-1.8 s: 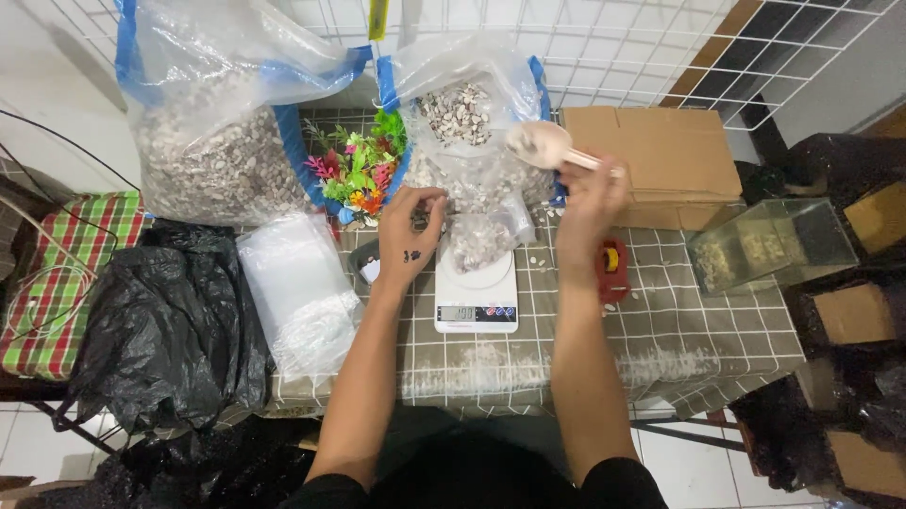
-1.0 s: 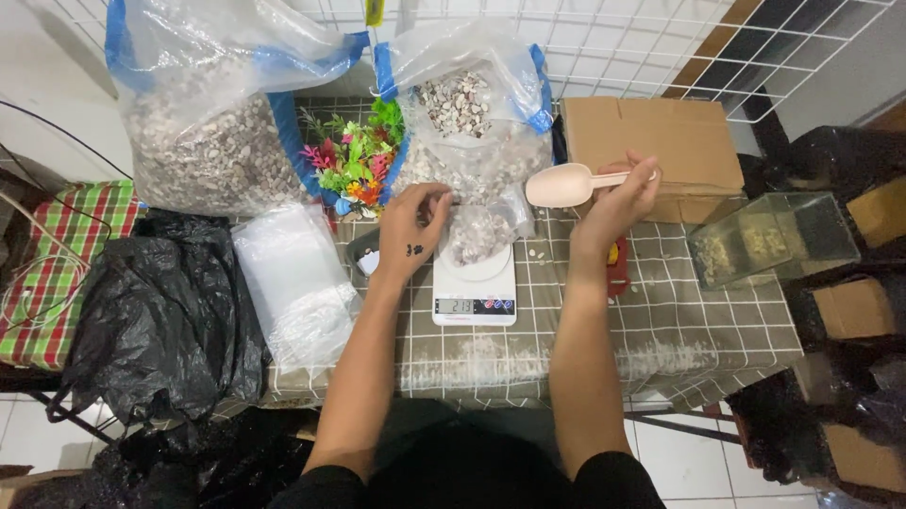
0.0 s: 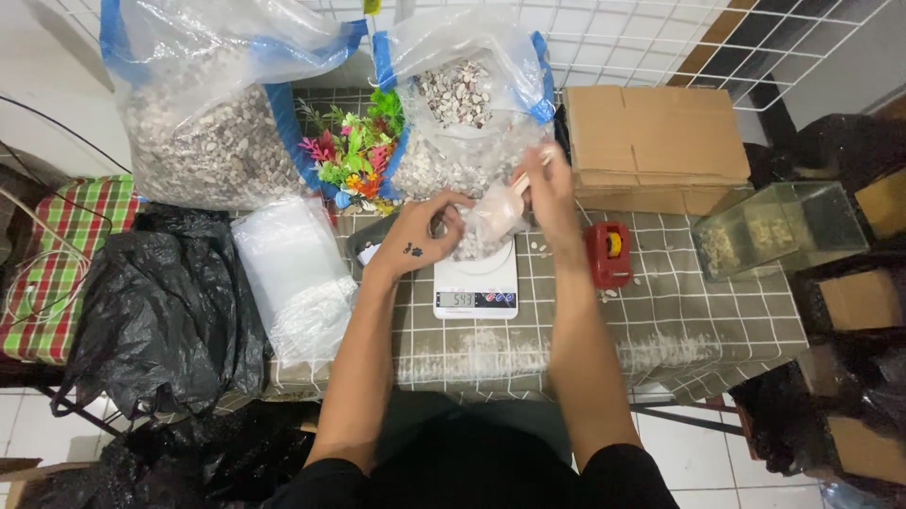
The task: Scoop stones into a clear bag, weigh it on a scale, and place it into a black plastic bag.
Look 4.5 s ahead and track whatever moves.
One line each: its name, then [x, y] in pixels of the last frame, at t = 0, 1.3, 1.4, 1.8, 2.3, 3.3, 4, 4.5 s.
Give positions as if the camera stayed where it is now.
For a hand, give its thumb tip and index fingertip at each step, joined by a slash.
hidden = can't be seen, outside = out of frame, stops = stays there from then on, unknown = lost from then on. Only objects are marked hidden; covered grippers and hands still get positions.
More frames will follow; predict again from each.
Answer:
pale pink plastic scoop: [507, 202] [517, 116] [543, 117] [570, 185] [525, 201] [504, 207] [556, 184] [504, 116]
left hand: [455, 232]/[474, 208] [396, 174]/[406, 167] [398, 174]/[409, 168] [406, 175]/[415, 171] [446, 204]/[452, 200] [475, 249]/[468, 215] [472, 215]/[485, 199] [412, 176]/[419, 166]
right hand: [529, 148]/[524, 165] [525, 147]/[524, 133] [575, 145]/[566, 132] [645, 142]/[626, 141] [561, 142]/[546, 151] [534, 149]/[516, 165] [619, 144]/[594, 151] [519, 153]/[515, 129]

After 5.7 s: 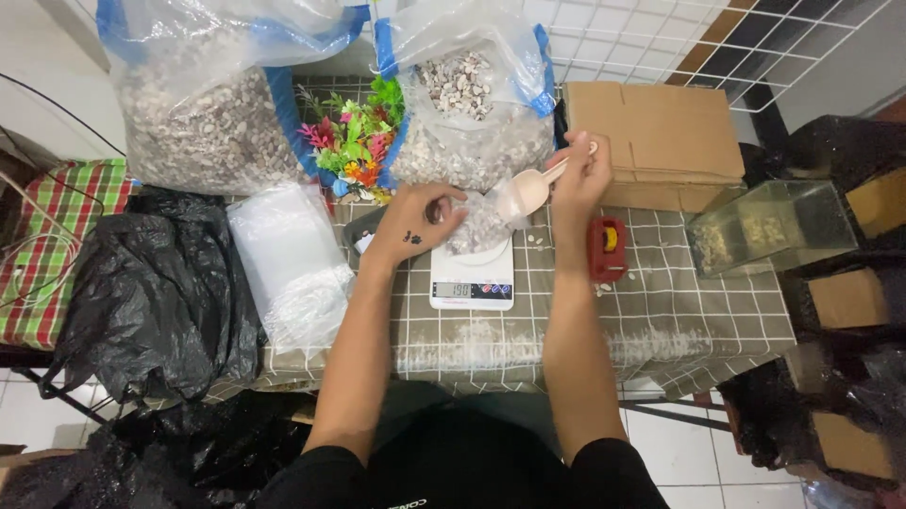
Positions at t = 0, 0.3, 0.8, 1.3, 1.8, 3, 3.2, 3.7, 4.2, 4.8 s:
pale pink plastic scoop: [532, 187] [515, 200] [498, 203] [538, 189] [561, 145] [568, 131] [568, 133] [572, 135] [581, 140] [540, 186]
small clear bag of stones: [481, 222] [480, 219] [480, 220] [480, 217] [485, 214] [495, 215] [467, 198] [484, 215] [490, 216] [495, 219]
left hand: [464, 216]/[468, 201] [466, 241]/[467, 205] [476, 236]/[472, 200] [488, 213]/[488, 187] [460, 195]/[471, 198] [512, 230]/[512, 216] [471, 193]/[472, 188] [434, 194]/[455, 176] [425, 165]/[440, 171] [503, 215]/[510, 209]
right hand: [585, 136]/[566, 138] [555, 145]/[538, 148] [534, 148]/[517, 157] [593, 142]/[572, 148] [638, 142]/[613, 143] [641, 146]/[612, 137] [642, 147]/[614, 139] [649, 146]/[620, 142] [658, 151]/[630, 144] [588, 140]/[568, 135]

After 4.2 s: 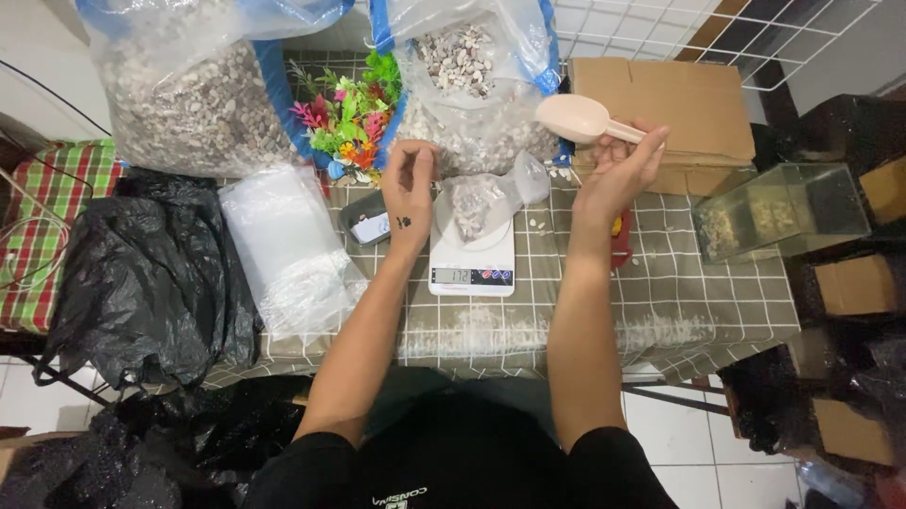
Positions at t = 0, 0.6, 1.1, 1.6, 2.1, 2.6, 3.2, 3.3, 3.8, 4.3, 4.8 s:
pale pink plastic scoop: [586, 120] [542, 169] [525, 169] [522, 169] [523, 172] [510, 181] [558, 161] [563, 156] [511, 67] [597, 130] [591, 155]
left hand: [422, 146]/[439, 152] [504, 199]/[511, 193] [503, 187]/[498, 180] [489, 176]/[499, 162] [468, 179]/[468, 166] [467, 224]/[461, 194] [486, 198]/[499, 163] [480, 198]/[497, 163] [426, 155]/[417, 117] [415, 144]/[418, 128] [498, 196]/[504, 186]
right hand: [667, 131]/[638, 124] [594, 120]/[573, 115] [577, 118]/[556, 117] [577, 121]/[554, 120] [578, 124]/[555, 124] [556, 123]/[529, 132] [631, 128]/[607, 123] [639, 128]/[615, 125] [516, 82]/[512, 62] [689, 123]/[668, 106] [685, 134]/[661, 125]

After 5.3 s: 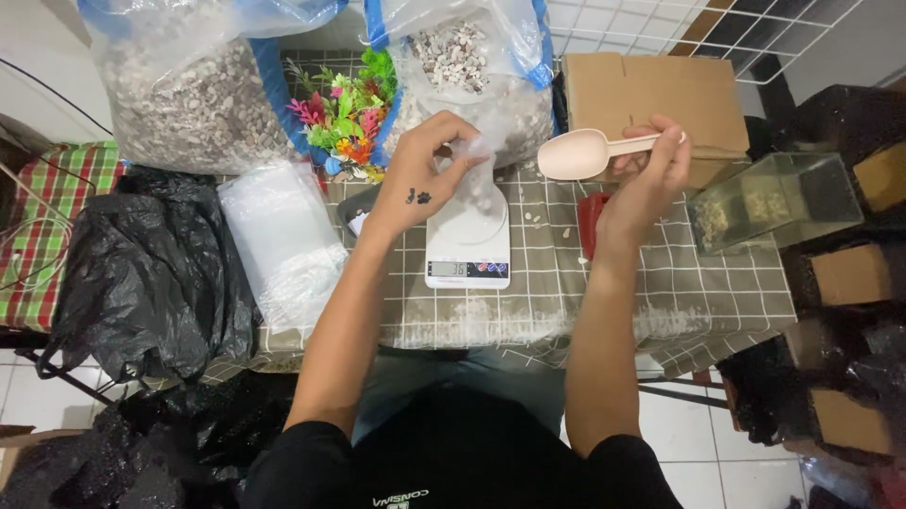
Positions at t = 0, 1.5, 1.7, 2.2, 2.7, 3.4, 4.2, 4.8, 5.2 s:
pale pink plastic scoop: [587, 153] [571, 132] [562, 142] [564, 161] [541, 175] [533, 174] [515, 180] [591, 151] [570, 85]
small clear bag of stones: [476, 175] [481, 193] stops
left hand: [482, 146]/[484, 146] [460, 177]/[463, 151] [514, 229]/[475, 141] [479, 212]/[480, 158] [497, 162]/[488, 169] [509, 141]/[505, 151] [476, 230]/[469, 179] [441, 129]/[434, 102] [407, 128]/[407, 110]
right hand: [683, 130]/[660, 122] [657, 120]/[635, 109] [643, 123]/[619, 115] [648, 136]/[621, 131] [613, 146]/[589, 147] [584, 151]/[567, 154] [569, 143]/[548, 151] [670, 146]/[646, 147] [654, 91]/[631, 89]

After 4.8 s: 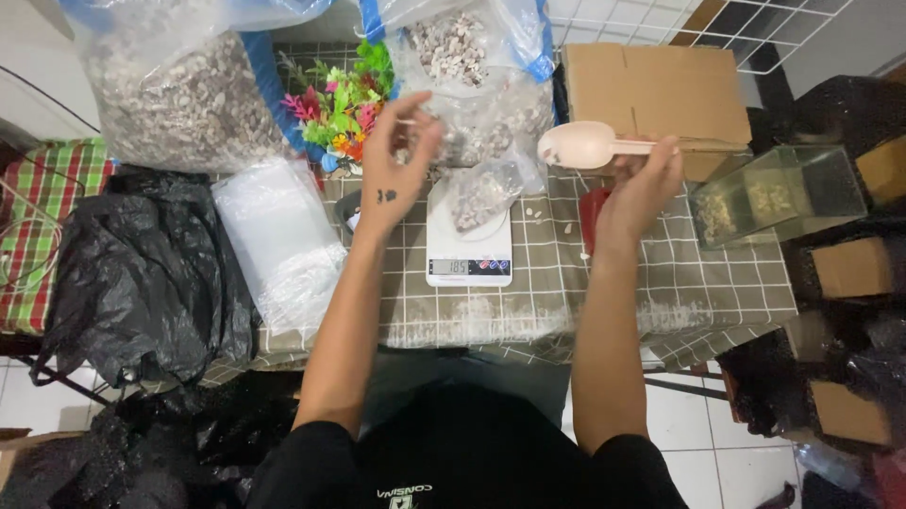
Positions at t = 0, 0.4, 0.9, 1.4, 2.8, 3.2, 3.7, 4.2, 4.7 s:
pale pink plastic scoop: [592, 146] [572, 80] [507, 62] [491, 142] outside stops
small clear bag of stones: [490, 192] [490, 192] [490, 192] [490, 192] [490, 192] [490, 192] [476, 161] [453, 156] [456, 125]
left hand: [439, 125]/[431, 97] [403, 124]/[403, 105] [398, 127]/[399, 109] [492, 170]/[468, 95] outside [459, 87]/[459, 63] [500, 196]/[469, 122] [450, 127]/[454, 116] [462, 131]/[445, 121]
right hand: [671, 139]/[647, 141] [656, 84]/[632, 82] [547, 53]/[538, 48] [528, 85]/[524, 73] outside [511, 109]/[513, 102] [485, 117]/[489, 96] [494, 107]/[492, 88] [483, 119]/[486, 122]

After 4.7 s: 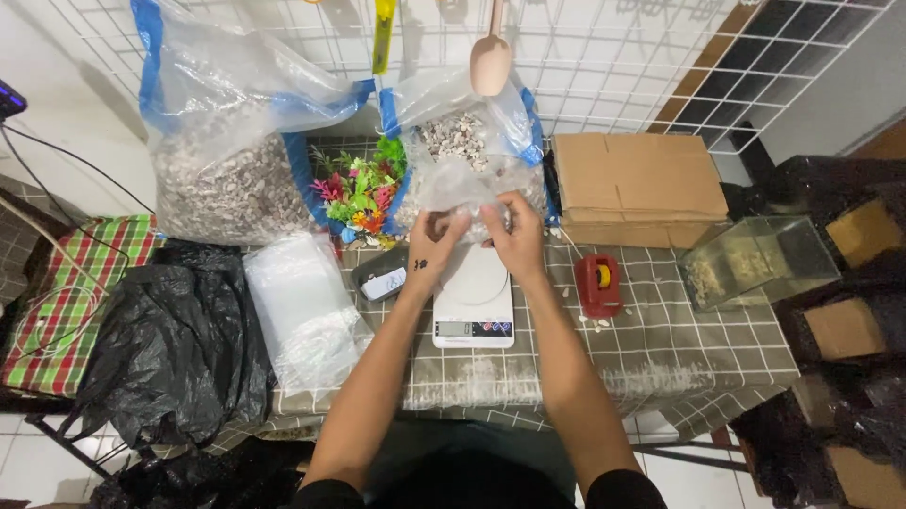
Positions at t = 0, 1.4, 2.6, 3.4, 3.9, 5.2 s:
small clear bag of stones: [463, 209] [480, 272] [478, 271] [472, 246] [475, 248] [492, 275]
left hand: [468, 215]/[453, 206] [478, 234]/[486, 237] [479, 234]/[471, 252] [451, 210]/[458, 235] [454, 213]/[462, 234] [490, 247]/[496, 253]
right hand: [485, 206]/[488, 208] [489, 238]/[469, 213] [484, 224]/[480, 219] [491, 220]/[502, 194] [493, 229]/[509, 189] [515, 219]/[515, 208]

